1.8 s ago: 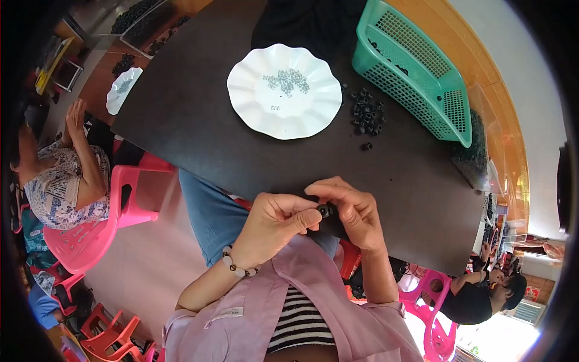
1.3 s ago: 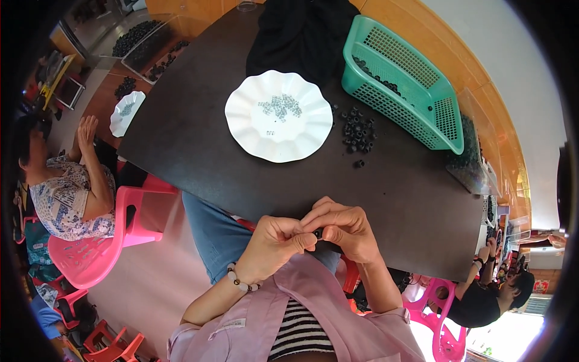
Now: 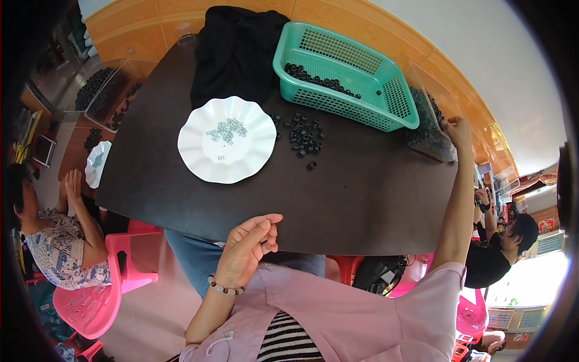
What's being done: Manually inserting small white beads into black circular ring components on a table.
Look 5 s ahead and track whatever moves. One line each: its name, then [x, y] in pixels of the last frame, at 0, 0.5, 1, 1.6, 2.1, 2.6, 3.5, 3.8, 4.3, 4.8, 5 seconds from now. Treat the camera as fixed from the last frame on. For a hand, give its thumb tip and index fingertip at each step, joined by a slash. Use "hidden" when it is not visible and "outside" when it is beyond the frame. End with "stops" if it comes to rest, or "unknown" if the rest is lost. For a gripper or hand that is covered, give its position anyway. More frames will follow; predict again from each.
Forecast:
black ring component: hidden hidden [311, 147] [287, 218] [272, 230] [242, 217] [256, 219] [259, 228] [265, 245] [260, 231] [260, 229]
left hand: [265, 223]/[279, 217] [266, 225]/[279, 219] [267, 224]/[280, 221] [270, 218]/[289, 216] [263, 229]/[278, 221] [233, 220]/[249, 216] [246, 221]/[260, 216] [253, 228]/[266, 221] [260, 245]/[272, 239] [251, 231]/[268, 230] [249, 230]/[268, 229]
right hand: [445, 119]/[451, 119] [363, 136]/[363, 126] [315, 153]/[314, 141] [292, 226]/[288, 211] [279, 236]/[269, 221] [235, 159]/[229, 150] [264, 222]/[260, 213] [272, 232]/[269, 225] [270, 255]/[268, 230] [332, 153]/[332, 150] [325, 148]/[322, 144]

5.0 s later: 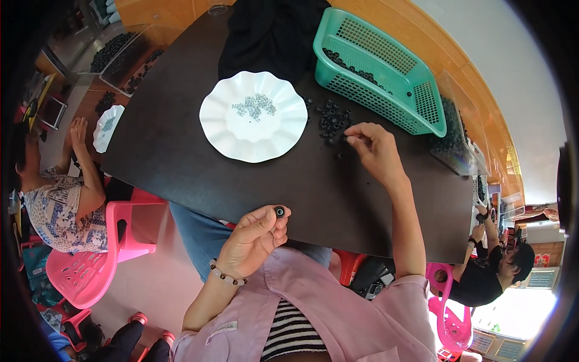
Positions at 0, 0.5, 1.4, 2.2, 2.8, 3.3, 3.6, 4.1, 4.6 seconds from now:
black ring component: [280, 212] [279, 210] [281, 214] [283, 209] [287, 209] [288, 212] [288, 214] [292, 226] [289, 232]
small black cap insert: hidden hidden [338, 140] [323, 176] [314, 197] [296, 212] [294, 214] hidden hidden
left hand: [269, 211]/[288, 212] [269, 209]/[288, 211] [272, 212]/[288, 215] [274, 208]/[291, 209] [276, 207]/[293, 210] [275, 210]/[291, 217] [278, 214]/[293, 217] [288, 226]/[295, 225] [279, 231]/[290, 236]
right hand: [353, 139]/[352, 134] [327, 136]/[327, 132] [342, 135]/[337, 130] [332, 170]/[325, 170] [317, 196]/[313, 191] [299, 217]/[297, 206] [297, 219]/[297, 207] [299, 232]/[281, 213] [291, 239]/[277, 224]

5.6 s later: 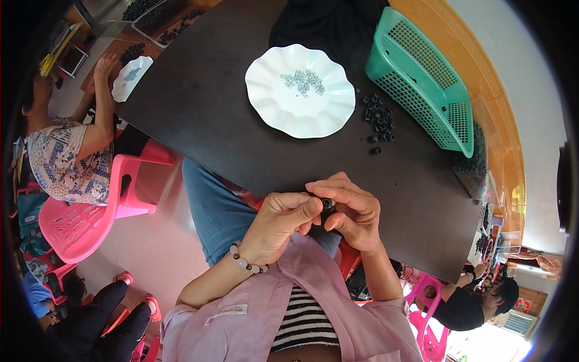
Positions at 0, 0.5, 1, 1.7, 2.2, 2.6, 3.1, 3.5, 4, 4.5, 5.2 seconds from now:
black ring component: hidden hidden hidden hidden hidden hidden [382, 139] [373, 155] [355, 171] [332, 191] [308, 184]
left hand: [315, 200]/[322, 217] [322, 202]/[327, 216] [317, 202]/[322, 216] [310, 185]/[326, 185] [311, 185]/[326, 186] [310, 187]/[325, 188] [311, 189]/[326, 188] [315, 182]/[332, 186] [337, 181]/[343, 186] [324, 190]/[336, 191] [300, 182]/[312, 186]
right hand: [328, 224]/[317, 190] [338, 218]/[322, 186] [324, 212]/[318, 195] [486, 148]/[490, 144] [479, 155]/[481, 160] [451, 147]/[456, 144] [389, 145]/[386, 135] [374, 163]/[380, 149] [344, 192]/[345, 177] [333, 201]/[335, 180] [317, 99]/[313, 94]

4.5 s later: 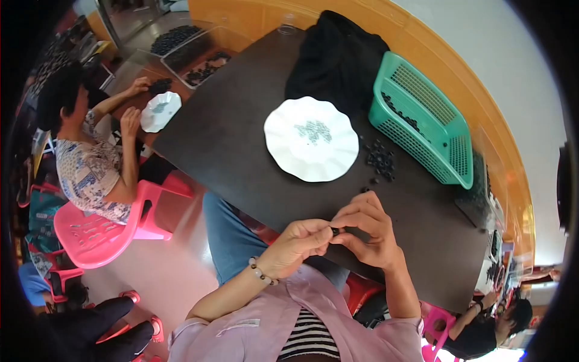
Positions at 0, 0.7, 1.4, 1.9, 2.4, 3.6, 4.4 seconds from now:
black ring component: [336, 232] [316, 225] [315, 223] [327, 234] [329, 242] [326, 248] [325, 244]
small silvery-white bead: hidden hidden [343, 168] [339, 232] [337, 244] hidden hidden
left hand: [329, 231]/[340, 231] [309, 224]/[319, 227] [308, 221]/[321, 224] [319, 233]/[332, 232] [324, 243]/[332, 241] [327, 254]/[330, 244] [317, 243]/[330, 240]
right hand: [336, 240]/[337, 223] [327, 150]/[324, 145] [346, 172]/[345, 172] [343, 231]/[342, 230] [341, 243]/[341, 241] [334, 250]/[334, 246] [327, 252]/[326, 237]

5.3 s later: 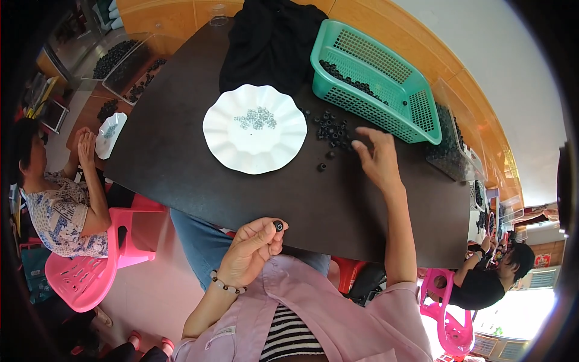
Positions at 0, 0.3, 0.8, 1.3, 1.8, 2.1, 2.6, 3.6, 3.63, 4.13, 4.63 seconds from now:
small black cap insert: hidden hidden [301, 186] [301, 186] [298, 199] [311, 198] [312, 209] [283, 229] [281, 229] [270, 237] [265, 242]
right hand: [356, 144]/[360, 131] [335, 158]/[338, 130] [351, 157]/[349, 131] [325, 197]/[322, 182] [308, 200]/[303, 195] [320, 202]/[316, 196] [319, 210]/[317, 202] [301, 230]/[299, 215] [301, 230]/[299, 216] [295, 237]/[296, 226] [292, 241]/[293, 230]

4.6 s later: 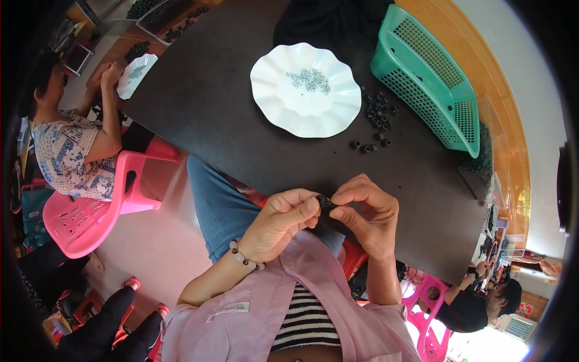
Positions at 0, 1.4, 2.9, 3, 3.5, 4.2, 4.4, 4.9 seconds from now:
black ring component: [322, 201] [321, 214] [316, 211] [316, 210] [309, 188] stops
left hand: [309, 199]/[321, 203] [311, 211]/[321, 216] [306, 210]/[319, 213] [307, 210]/[319, 212] [298, 189]/[315, 197] [296, 190]/[311, 198] [295, 191]/[311, 197] [294, 190]/[312, 193]
right hand: [329, 214]/[335, 202] [316, 231]/[311, 202] [312, 229]/[308, 199] [312, 228]/[308, 198] [315, 206]/[327, 189] [314, 197]/[322, 192] [314, 196]/[321, 192] [310, 202]/[323, 189]

